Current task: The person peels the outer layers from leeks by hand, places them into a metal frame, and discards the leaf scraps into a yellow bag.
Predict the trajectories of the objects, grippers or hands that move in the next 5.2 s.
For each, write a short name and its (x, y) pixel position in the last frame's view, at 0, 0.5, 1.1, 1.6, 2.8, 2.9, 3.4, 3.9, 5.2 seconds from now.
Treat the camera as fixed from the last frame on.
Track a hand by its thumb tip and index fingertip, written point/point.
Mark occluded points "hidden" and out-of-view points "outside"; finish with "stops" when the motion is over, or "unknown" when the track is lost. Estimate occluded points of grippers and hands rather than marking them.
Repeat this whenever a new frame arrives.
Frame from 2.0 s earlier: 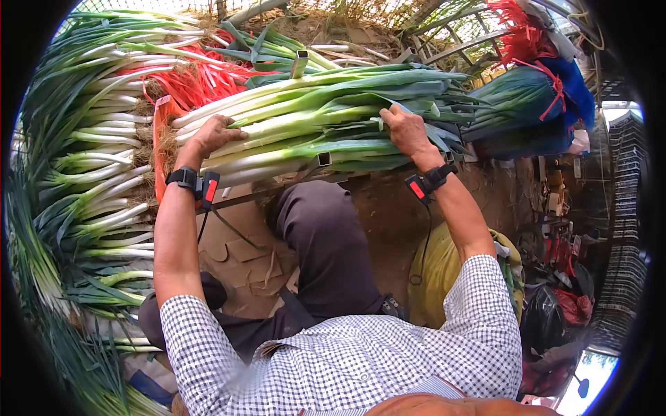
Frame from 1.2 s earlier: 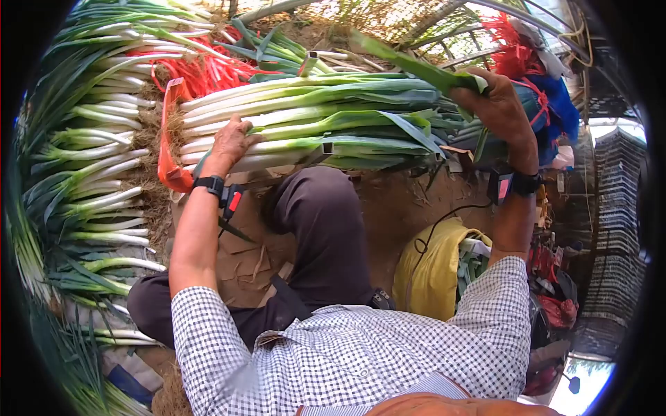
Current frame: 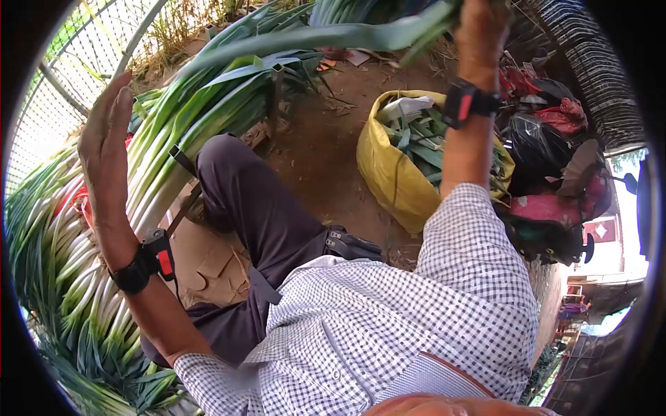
long green leek leaf: (349, 37) (402, 115) (395, 107) hidden hidden hidden hidden hidden hidden
thick leek with roots: (147, 362) (147, 362) (147, 362) (147, 362) (147, 362) (153, 360) (151, 372) outside (72, 359)
left hand: (118, 96)/(121, 80) (111, 187)/(110, 174) (102, 351)/(99, 342) (159, 380)/(158, 377) (189, 332)/(193, 332) (179, 328)/(184, 330) (183, 351)/(186, 355) outside (116, 376)/(107, 367)
right hand: outside (419, 179)/(420, 175) (437, 147)/(443, 135) (427, 119)/(427, 114) (79, 278)/(72, 279) (90, 289)/(83, 292) (127, 310)/(119, 316) (138, 330)/(137, 326) unknown

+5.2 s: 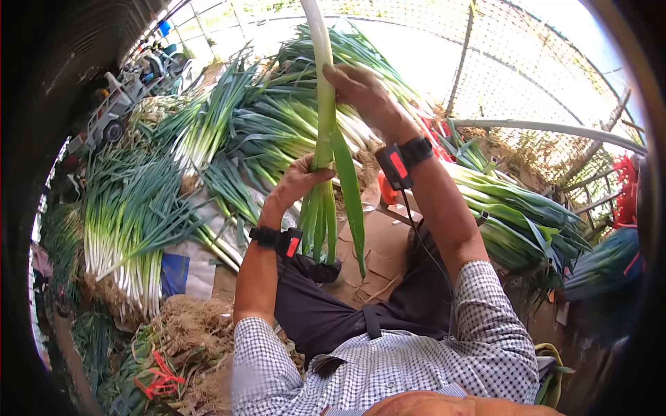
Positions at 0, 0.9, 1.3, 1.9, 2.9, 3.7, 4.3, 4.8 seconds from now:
thick leek with roots: (326, 120) (615, 147) (527, 170) (505, 154) (485, 150) (483, 167) (484, 177) (483, 173)
left hand: (331, 173)/(335, 164) (422, 223)/(418, 217) (446, 203)/(445, 193) (456, 182)/(449, 173) (469, 174)/(463, 163) (465, 181)/(460, 182) (465, 177)/(462, 169) (464, 170)/(460, 165)

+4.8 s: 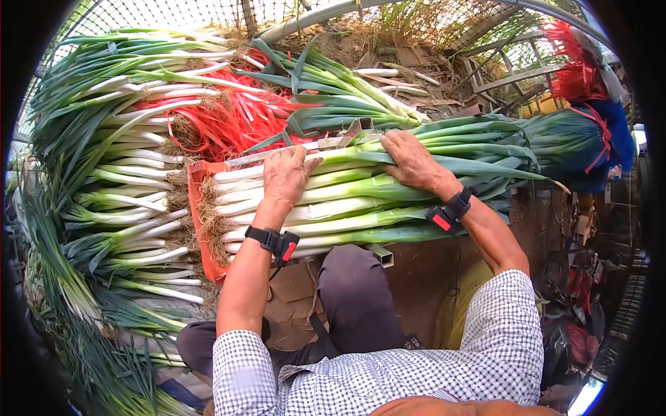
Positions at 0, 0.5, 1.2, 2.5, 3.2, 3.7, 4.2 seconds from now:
thick leek with roots: (352, 155) (340, 151) (387, 143) (392, 148) hidden hidden hidden
torn green leaf scrap: hidden hidden hidden (493, 233) (507, 317) hidden hidden
left hand: (315, 160)/(304, 150) (315, 157)/(297, 159) (305, 160)/(284, 161) (298, 164)/(279, 144) (174, 271)/(155, 248) (247, 385)/(247, 386) (252, 352)/(252, 353)
right hand: (388, 164)/(384, 141) (375, 151)/(376, 139) (426, 150)/(423, 127) (532, 251)/(530, 245) (506, 323)/(511, 318) (517, 282)/(517, 281) (501, 266)/(505, 241)

